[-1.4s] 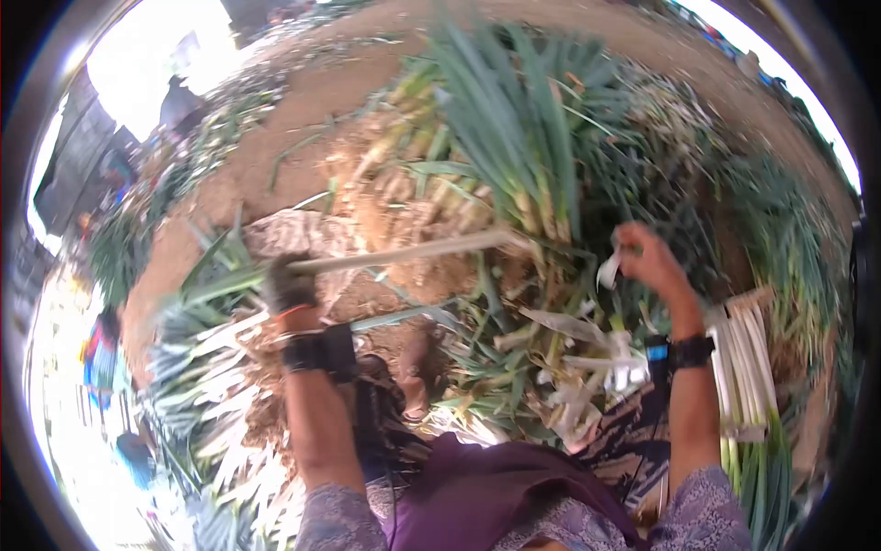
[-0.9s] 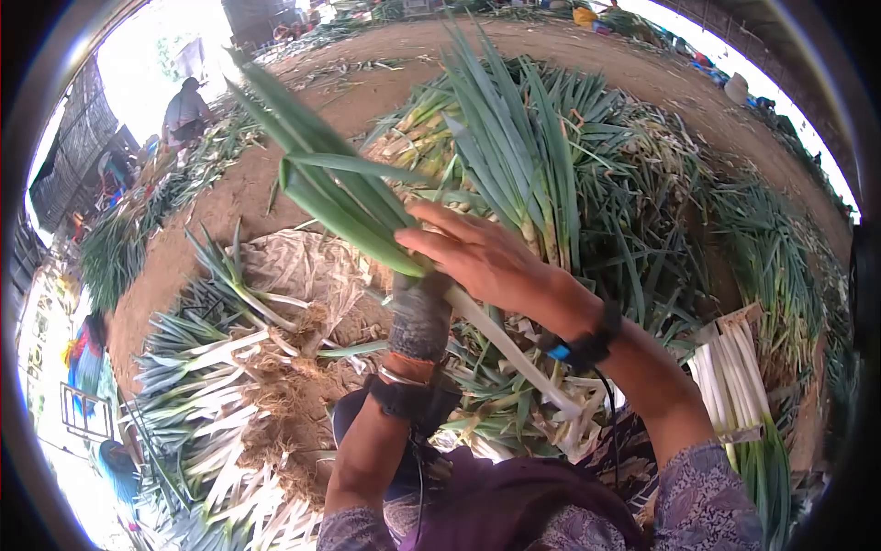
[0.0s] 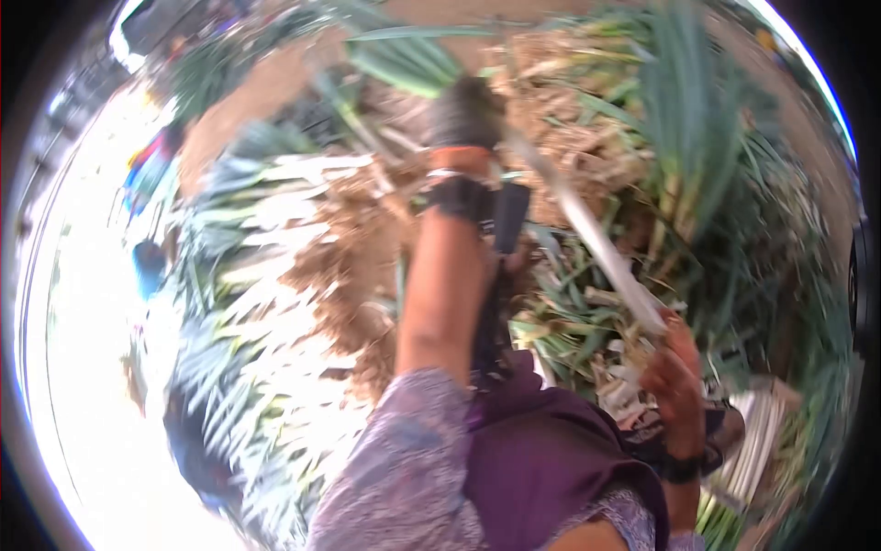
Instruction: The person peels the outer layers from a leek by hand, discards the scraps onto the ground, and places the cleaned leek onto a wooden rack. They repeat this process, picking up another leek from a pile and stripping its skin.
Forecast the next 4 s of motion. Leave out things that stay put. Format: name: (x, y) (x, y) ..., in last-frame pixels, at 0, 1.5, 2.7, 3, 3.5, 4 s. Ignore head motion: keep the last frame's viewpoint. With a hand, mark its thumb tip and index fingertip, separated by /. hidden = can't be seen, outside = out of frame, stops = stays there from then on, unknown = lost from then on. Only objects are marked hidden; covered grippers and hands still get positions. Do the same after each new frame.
leek with green leaves: hidden (684, 184) (652, 209) (634, 218) (548, 172) (523, 132)
left hand: (519, 96)/(520, 98) (639, 162)/(633, 158) (648, 159)/(644, 158) (620, 148)/(618, 140) (537, 119)/(582, 96) (500, 82)/(529, 93)
right hand: (663, 352)/(662, 317) (682, 251)/(688, 250) (650, 223)/(660, 222) (627, 251)/(638, 231) (609, 235)/(633, 215) (620, 229)/(627, 220)

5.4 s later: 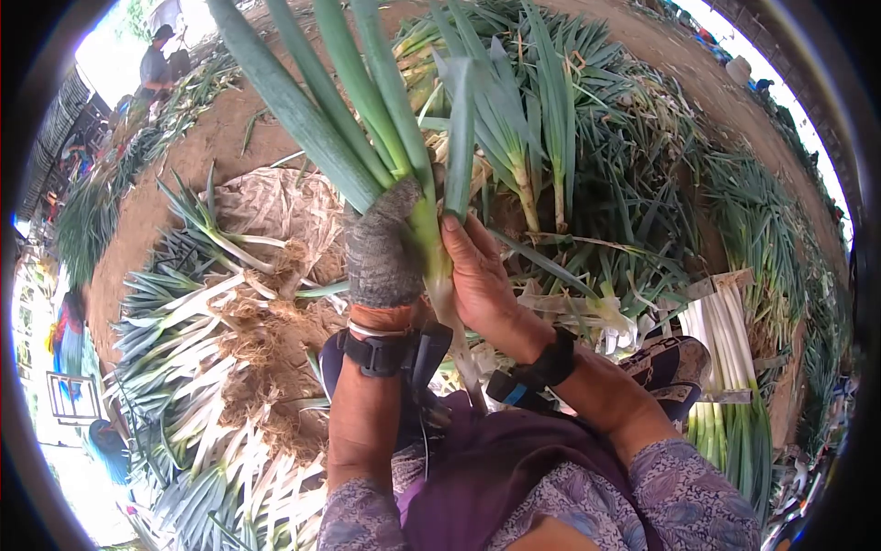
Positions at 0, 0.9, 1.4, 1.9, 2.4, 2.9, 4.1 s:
leek with green leaves: (424, 220) (373, 207) (336, 217) (336, 230) (331, 251) (364, 226) (358, 230)
left hand: (406, 186)/(407, 157) (322, 185)/(340, 146) (273, 187)/(291, 159) (234, 223)/(288, 150) (223, 242)/(285, 154) (267, 189)/(294, 189) (247, 201)/(266, 210)
right hand: (452, 218)/(431, 210) (464, 281)/(472, 256) (504, 341)/(510, 336) (492, 282)/(491, 264) (487, 266)/(487, 265) (599, 214)/(596, 219) (653, 252)/(659, 245)

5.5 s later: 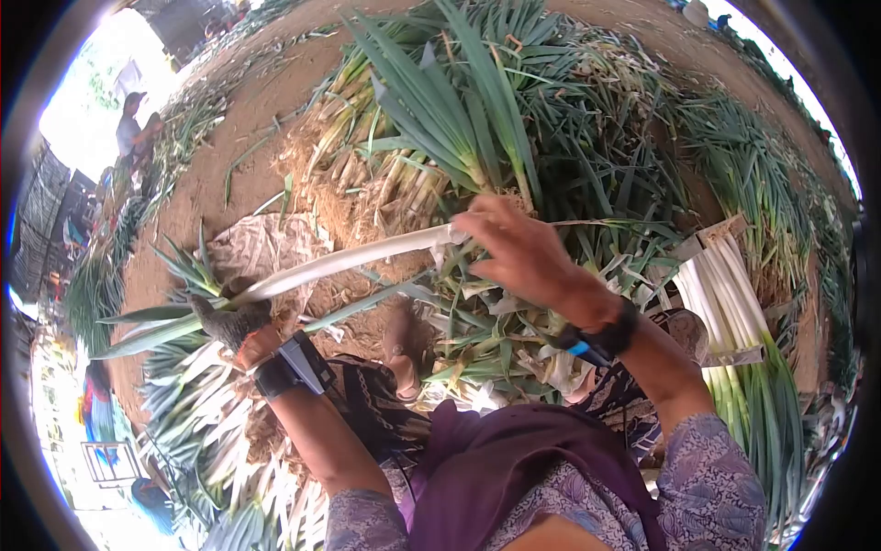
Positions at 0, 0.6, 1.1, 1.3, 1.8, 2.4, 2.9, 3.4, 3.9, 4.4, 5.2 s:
leek with green leaves: (296, 278) (294, 282) (284, 279) (283, 277) (221, 355) hidden hidden hidden hidden hidden hidden
left hand: (192, 294)/(209, 286) (200, 289)/(217, 287) (206, 303)/(222, 298) (201, 301)/(216, 296) (166, 385)/(173, 376) (208, 446)/(216, 450) (412, 224)/(415, 221) (425, 217)/(430, 212) (431, 224)/(434, 220) (431, 223)/(435, 218) (417, 220)/(417, 210)
right hand: (479, 258)/(472, 222) (470, 254)/(471, 252) (612, 285)/(611, 276) (564, 274)/(559, 240) (587, 190)/(584, 197) (550, 274)/(549, 272) (563, 318)/(561, 303) (551, 329)/(549, 315) (552, 334)/(551, 319) stops

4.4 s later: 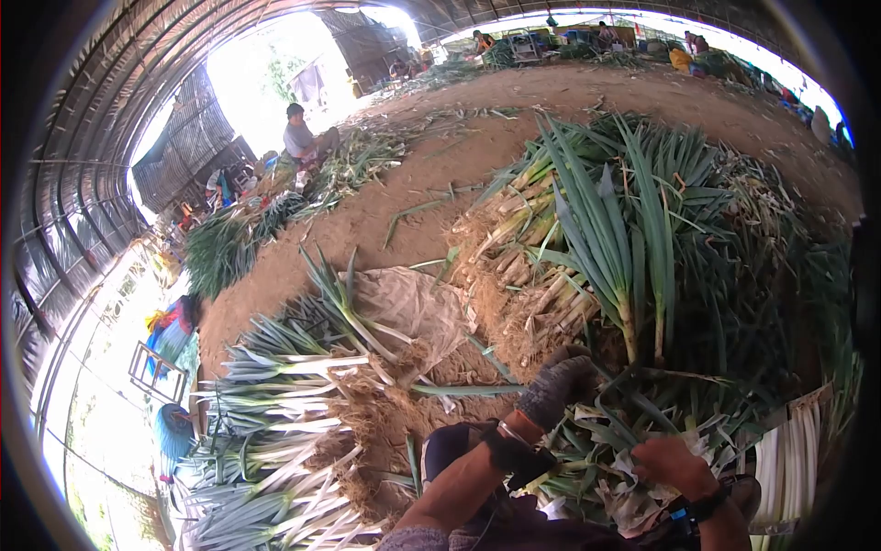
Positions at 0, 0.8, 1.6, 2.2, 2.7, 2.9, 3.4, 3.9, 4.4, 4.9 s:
leek with drooping leaves: (661, 282) (661, 282) (661, 282) (661, 282) (661, 282) (661, 282) (664, 290) (669, 305) (664, 256) (635, 315)
left hand: (585, 357)/(588, 352) (574, 350)/(576, 340) (372, 197)/(370, 190) (558, 337)/(551, 328) (459, 290)/(470, 273) (500, 311)/(512, 306) (538, 320)/(540, 309) (542, 313)/(545, 303) (537, 323)/(540, 310) (559, 321)/(539, 293)
right hand: (636, 473)/(640, 461) (632, 472)/(638, 461) (622, 477)/(626, 465) (621, 478)/(624, 467) (624, 473)/(624, 462) (620, 470)/(622, 457) (648, 333)/(650, 324) (653, 324)/(658, 319) (645, 295)/(651, 294) (641, 359)/(652, 351)

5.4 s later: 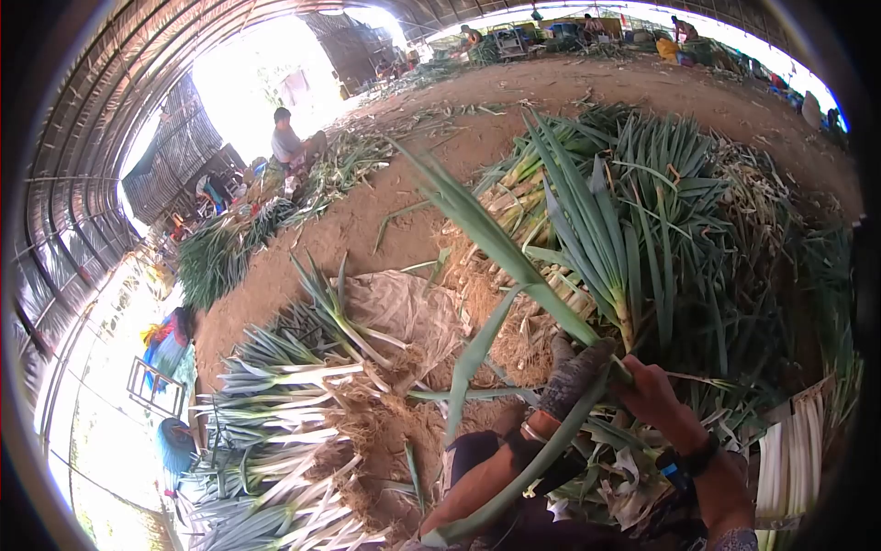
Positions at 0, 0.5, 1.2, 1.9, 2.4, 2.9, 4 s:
leek with drooping leaves: (575, 326) (575, 340) (642, 320) (592, 341) (611, 354) (662, 389) (614, 317)
left hand: (606, 342)/(587, 329) (599, 364)/(594, 355) (436, 231)/(415, 200) (615, 358)/(596, 333) (577, 356)/(541, 325) (305, 483)/(282, 486) (617, 333)/(623, 336)
right hand: (611, 388)/(622, 375) (607, 387)/(624, 371) (645, 341)/(663, 331) (622, 383)/(638, 368) (631, 374)/(645, 360) (649, 383)/(666, 365) (626, 375)/(638, 359)

